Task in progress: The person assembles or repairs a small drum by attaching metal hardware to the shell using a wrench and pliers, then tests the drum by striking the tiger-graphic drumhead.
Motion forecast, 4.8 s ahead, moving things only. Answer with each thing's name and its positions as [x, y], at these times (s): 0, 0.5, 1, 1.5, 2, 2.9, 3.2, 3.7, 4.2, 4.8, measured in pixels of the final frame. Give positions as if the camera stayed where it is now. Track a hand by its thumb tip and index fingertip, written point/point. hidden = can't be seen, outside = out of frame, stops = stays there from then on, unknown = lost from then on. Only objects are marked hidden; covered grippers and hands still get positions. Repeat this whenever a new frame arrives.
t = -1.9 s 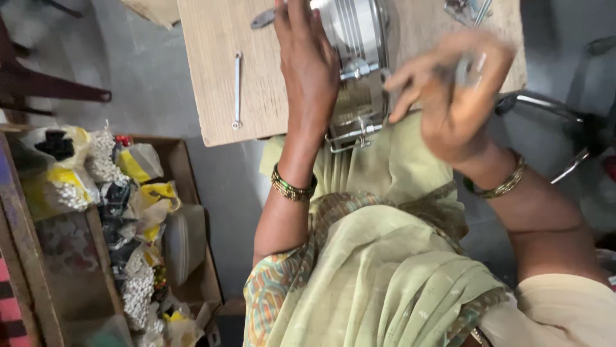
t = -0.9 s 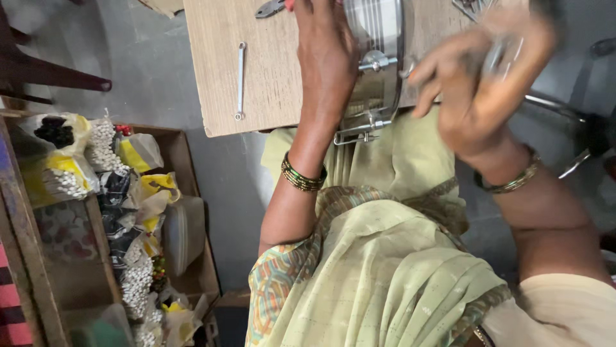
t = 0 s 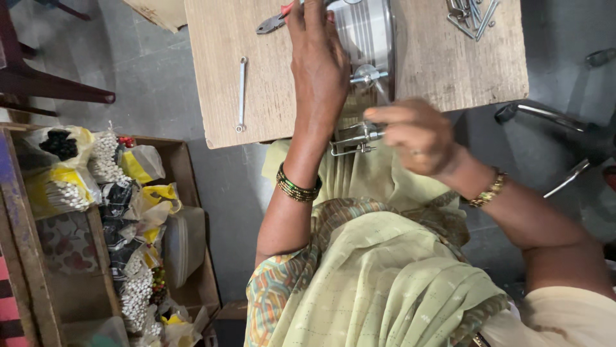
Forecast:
small chrome drum: [358, 63] [363, 66] [370, 60] [372, 59] [362, 50] [337, 61] [337, 62] [339, 52] [344, 58] [343, 60]
silver open-ended wrench: [393, 108] [389, 50] [415, 115] [406, 43] [416, 109] [355, 4] [354, 3] [360, 78] outside [377, 59]
left hand: [328, 21]/outside [344, 25]/outside [348, 16]/outside [353, 19]/outside [336, 15]/outside [319, 68]/[314, 30] [319, 68]/[315, 28] [325, 65]/[322, 21] [325, 61]/[323, 21] [326, 71]/[324, 30]
right hand: [389, 128]/[395, 125] [383, 11]/outside [396, 125]/[408, 112] [398, 18]/outside [410, 109]/[416, 107] outside outside [366, 81]/[370, 79] outside [374, 47]/[376, 37]

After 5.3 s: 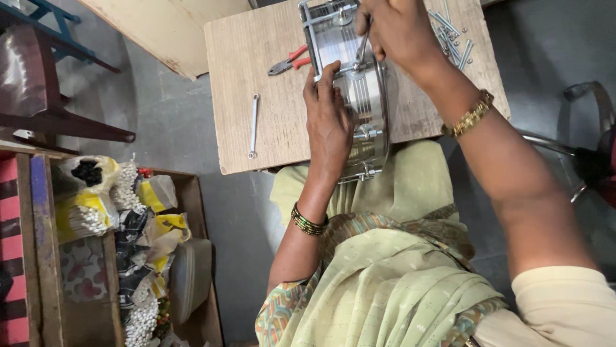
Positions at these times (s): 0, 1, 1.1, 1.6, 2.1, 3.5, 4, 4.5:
small chrome drum: [350, 85] [359, 89] [357, 90] [341, 95] [333, 113] [334, 87] [337, 89] [345, 89]
silver open-ended wrench: [365, 39] [433, 103] [427, 125] [406, 144] [404, 139] [363, 60] [351, 47] [375, 74]
left hand: [334, 95]/[332, 61] [345, 109]/[332, 81] [348, 140]/[340, 124] [355, 176]/[346, 173] [331, 154]/[316, 154] [322, 87]/[320, 78] [329, 86]/[326, 77] [338, 84]/[336, 74]
right hand: [368, 0]/[363, 21] [446, 90]/[441, 82] [439, 106]/[433, 100] [412, 129]/[407, 123] [412, 121]/[403, 117] [355, 55]/[356, 44] [341, 5]/[345, 25] [372, 65]/[374, 54]

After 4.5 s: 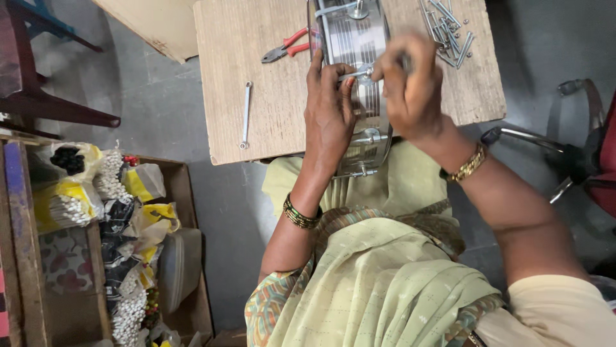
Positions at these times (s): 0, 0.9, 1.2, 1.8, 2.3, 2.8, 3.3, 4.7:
silver open-ended wrench: [391, 67] [375, 43] [395, 58] [424, 38] [375, 44] [394, 46] [360, 46] [384, 101]
left hand: [349, 78]/[347, 67] [350, 75]/[348, 66] [352, 75]/[348, 65] [346, 71]/[344, 62] [340, 77]/[340, 70] [326, 78]/[323, 71] [335, 85]/[334, 78] [336, 79]/[332, 69]
right hand: [388, 58]/[391, 47] outside/[369, 18] [393, 48]/[396, 41] [435, 37]/[433, 32] [373, 26]/[376, 29] [391, 41]/[396, 25] [353, 19]/[356, 24] [381, 112]/[386, 106]

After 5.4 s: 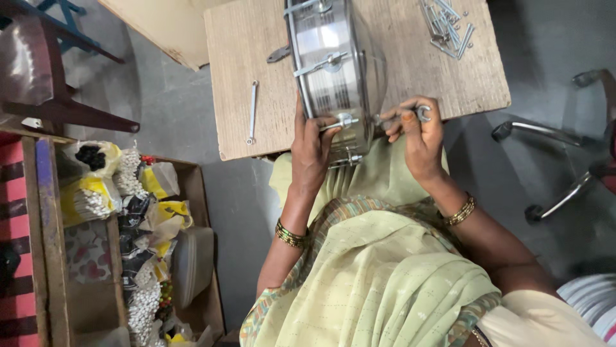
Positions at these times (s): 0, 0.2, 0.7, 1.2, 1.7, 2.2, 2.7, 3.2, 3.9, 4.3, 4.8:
silver open-ended wrench: [402, 116] [406, 117] [388, 35] [344, 38] [349, 44] [379, 42] [348, 47] [350, 111] [343, 49] [349, 95] [336, 48]
left hand: [336, 127]/[330, 121] [327, 119]/[309, 109] [311, 88]/[315, 76] [324, 79]/[320, 68] [322, 75]/[320, 69] [324, 76]/[320, 69] [324, 81]/[321, 75] [320, 81]/[316, 76] [323, 79]/[320, 73] [319, 80]/[314, 75] [317, 85]/[313, 79]
right hand: [409, 113]/[406, 108] [411, 111]/[409, 108] [392, 7]/[392, 8] outside/[334, 21] [344, 0]/[350, 25] [373, 39]/[375, 23] [336, 6]/[342, 29] [351, 135]/[352, 136] [322, 7]/[329, 24] [349, 117]/[348, 115] [324, 0]/[330, 27]

